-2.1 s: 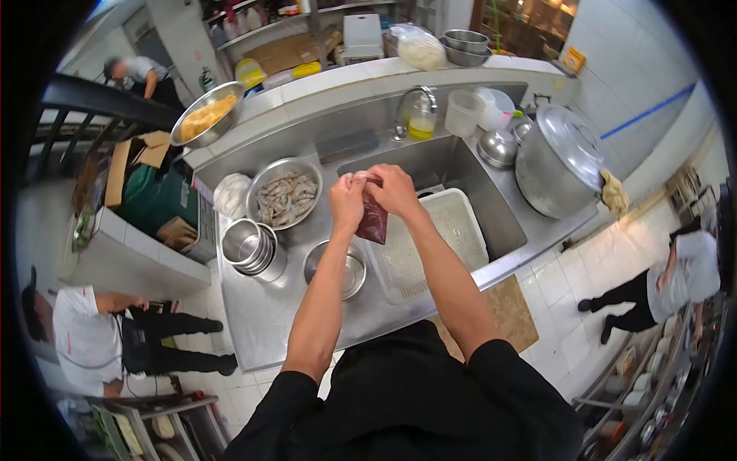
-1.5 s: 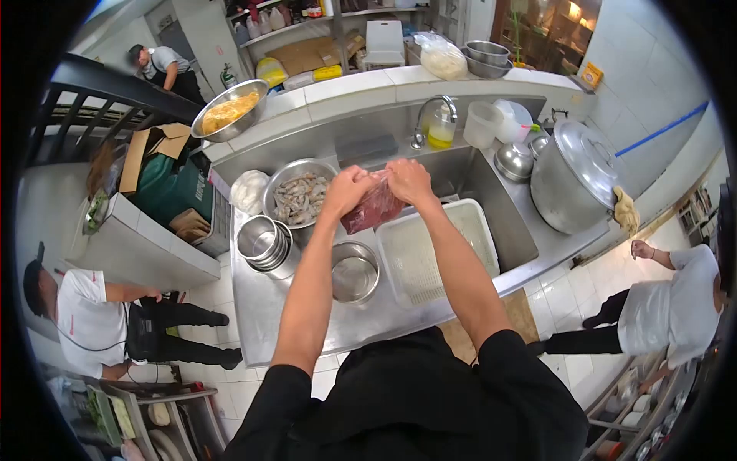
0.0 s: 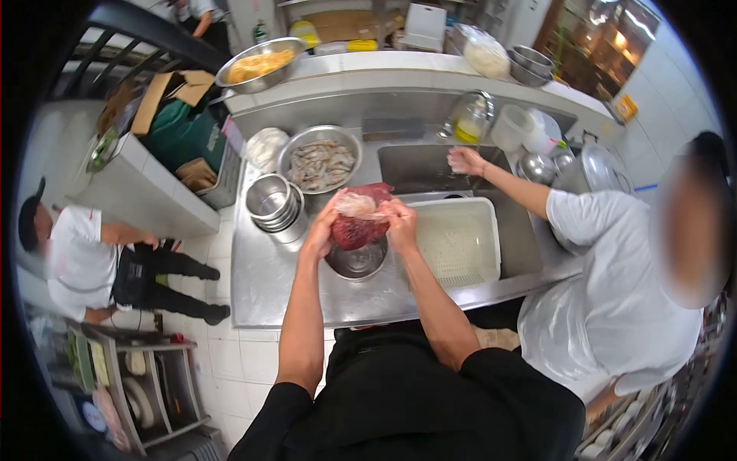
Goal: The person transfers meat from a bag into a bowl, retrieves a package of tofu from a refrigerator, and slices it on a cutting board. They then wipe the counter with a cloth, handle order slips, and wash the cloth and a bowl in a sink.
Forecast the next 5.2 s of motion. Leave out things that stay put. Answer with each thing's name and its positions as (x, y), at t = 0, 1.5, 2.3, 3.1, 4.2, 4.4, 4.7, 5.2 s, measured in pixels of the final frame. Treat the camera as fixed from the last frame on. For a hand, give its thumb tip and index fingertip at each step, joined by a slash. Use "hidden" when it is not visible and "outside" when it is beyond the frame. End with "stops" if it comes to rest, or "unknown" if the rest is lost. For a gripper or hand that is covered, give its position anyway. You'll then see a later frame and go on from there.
clear plastic meat bag: (359, 214) (345, 228) (336, 216) (353, 212) (433, 213) (461, 242) (455, 350) outside
dark red raw meat: (358, 229) (352, 242) (351, 244) (351, 244) (348, 243) (342, 242) stops
left hand: (339, 207)/(346, 191) (335, 206)/(339, 206) (320, 211)/(320, 209) (352, 259)/(350, 237) (372, 246)/(372, 235) (415, 243)/(414, 226) (456, 332)/(462, 338) (377, 441)/(379, 431)
right hand: (383, 209)/(380, 213) (360, 226)/(354, 222) (362, 220)/(356, 222) (364, 220)/(359, 211) (442, 211)/(436, 200) (463, 243)/(459, 232) (457, 348)/(464, 346) (368, 460)/(371, 460)

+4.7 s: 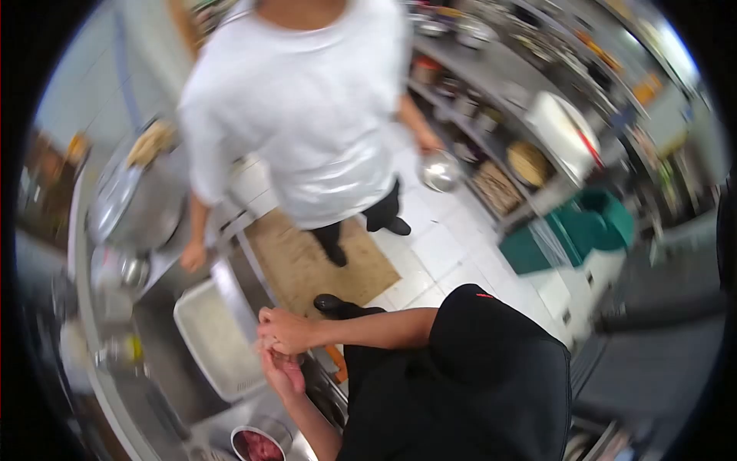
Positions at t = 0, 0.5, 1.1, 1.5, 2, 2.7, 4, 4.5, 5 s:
clear plastic meat bag: (276, 346) (468, 312) (455, 286) (521, 210) (596, 199) hidden hidden hidden hidden
left hand: (262, 350)/(267, 335) (436, 324)/(427, 322) (385, 353)/(380, 350) (362, 331)/(359, 330) (377, 316)/(369, 318) (260, 304)/(260, 301) (152, 370)/(146, 354) (156, 346)/(151, 344) (213, 340)/(217, 343)
right hand: (273, 346)/(269, 338) (463, 320)/(463, 314) (453, 289)/(451, 289) (522, 205)/(514, 204) (601, 194)/(607, 198) (307, 230)/(309, 241) (150, 375)/(147, 380) (142, 361)/(145, 367) (187, 351)/(187, 354)

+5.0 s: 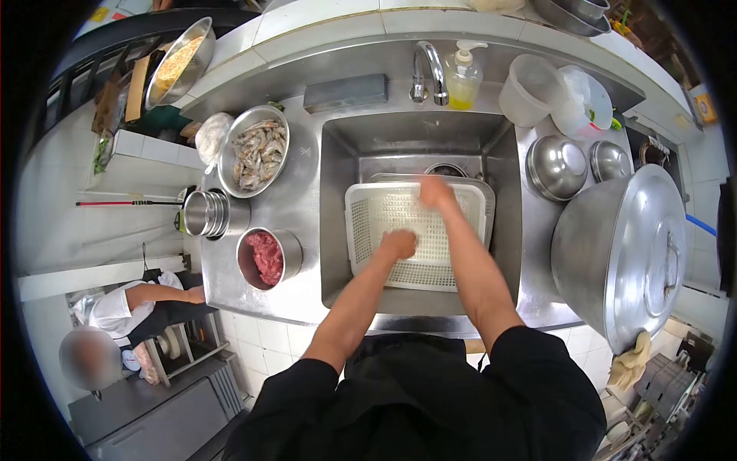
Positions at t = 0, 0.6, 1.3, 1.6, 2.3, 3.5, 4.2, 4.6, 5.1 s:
deep round steel container: (267, 257) (281, 259) (537, 412) (529, 425) (570, 434) (666, 404) (656, 405) (653, 410) (650, 416)
dark red raw meat: (265, 257) (283, 260) (536, 412) (528, 426) (570, 434) (666, 404) (656, 405) (653, 410) (650, 416)
left hand: (412, 248)/(409, 242) (347, 332)/(343, 326) (428, 338)/(429, 331) (466, 390)/(464, 389) (635, 367)/(633, 366) (677, 390)/(672, 389) (660, 405)/(660, 405) (658, 402)/(658, 397) (655, 417)/(654, 416)
right hand: (420, 190)/(419, 181) (300, 270)/(304, 269) (532, 429)/(530, 428) (526, 442)/(524, 440) (568, 446)/(567, 444) (663, 412)/(662, 412) (656, 423)/(655, 422) (663, 408)/(663, 407) (652, 434)/(651, 433)

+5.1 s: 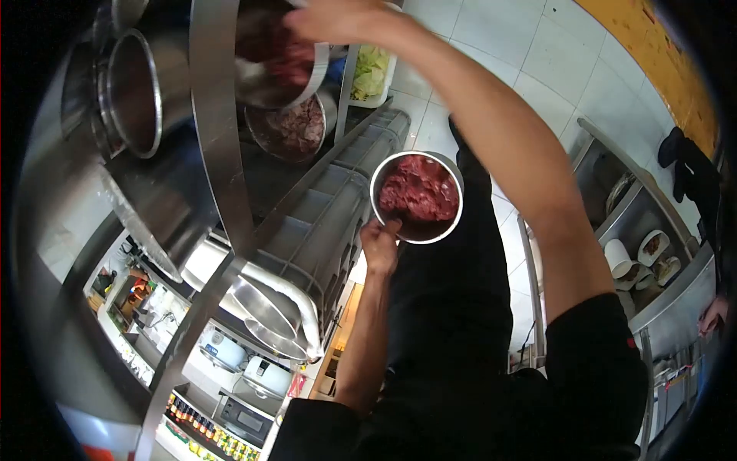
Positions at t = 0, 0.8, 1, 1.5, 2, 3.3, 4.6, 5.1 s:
deep round steel container: (417, 197) (254, 120) (219, 107) (215, 115) (229, 105) hidden hidden hidden
dark red raw meat: (418, 191) (292, 141) (263, 132) (215, 118) hidden hidden hidden hidden
steel bowl of sliced red meat: (276, 55) (505, 61) (511, 77) (506, 65) (493, 51) hidden hidden hidden
blue-grey cloth: hidden hidden hidden hidden hidden hidden (594, 407) (639, 360)
left hand: (397, 222)/(398, 217) (225, 123)/(228, 117) (216, 113)/(215, 118) (226, 127)/(220, 132) (237, 125)/(231, 127) (431, 286)/(433, 296) (587, 401)/(597, 396) (639, 355)/(648, 352)
right hand: (283, 23)/(295, 23) (550, 81)/(557, 90) (549, 95)/(555, 103) (548, 86)/(559, 97) (532, 75)/(545, 81) (511, 242)/(506, 242) (483, 385)/(484, 381) (500, 383)/(500, 380)

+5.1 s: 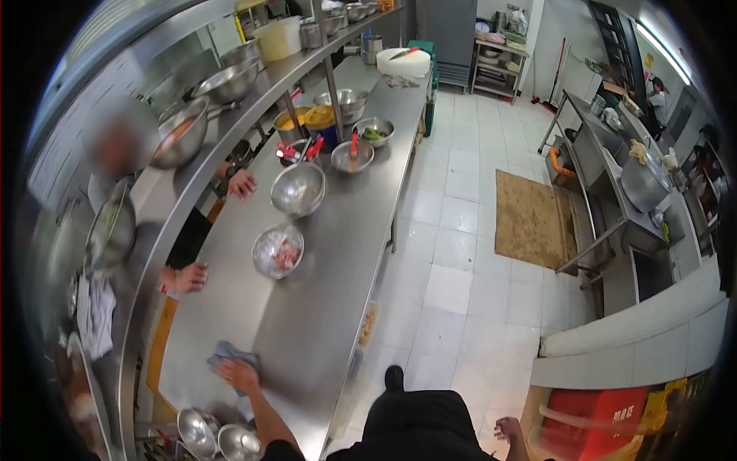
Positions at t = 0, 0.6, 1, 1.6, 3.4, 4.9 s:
blue-grey cloth: (234, 364) (352, 226) (380, 183) hidden hidden hidden
left hand: (239, 362)/(223, 361) (357, 230)/(337, 228) (396, 177)/(384, 171) (490, 64)/(491, 64) (408, 42)/(407, 44) outside
right hand: (498, 425)/(494, 426) (518, 315)/(514, 317) (503, 182)/(500, 184) (531, 162)/(529, 161) (421, 41)/(420, 42) (353, 22)/(352, 22)

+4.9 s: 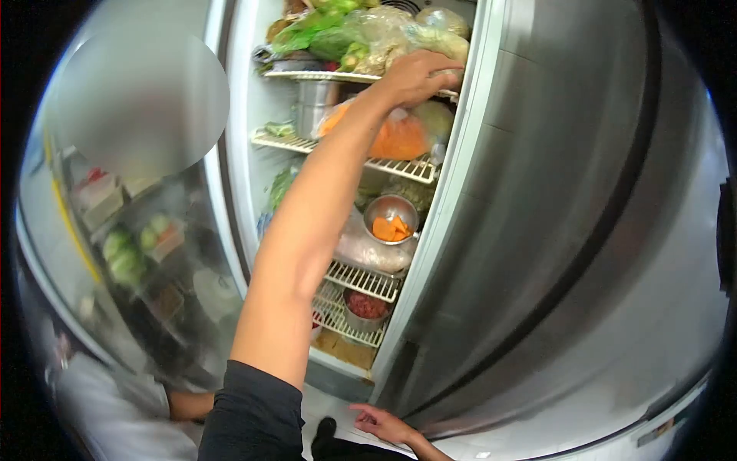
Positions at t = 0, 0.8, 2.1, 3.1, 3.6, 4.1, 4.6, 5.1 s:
white tofu package: hidden (433, 56) (444, 51) (427, 30) (448, 59) (387, 317) outside outside
clear bag of pale green vegetables: (438, 46) (419, 13) outside outside outside outside hidden hidden
left hand: (457, 88)/(462, 68) outside (426, 21)/outside (427, 21)/outside (406, 18)/outside outside outside outside
right hand: (356, 425)/(350, 408) (382, 186)/(384, 163) (440, 41)/(445, 36) (432, 22)/(434, 20) (469, 72)/(489, 54) (391, 350)/(422, 322) outside outside

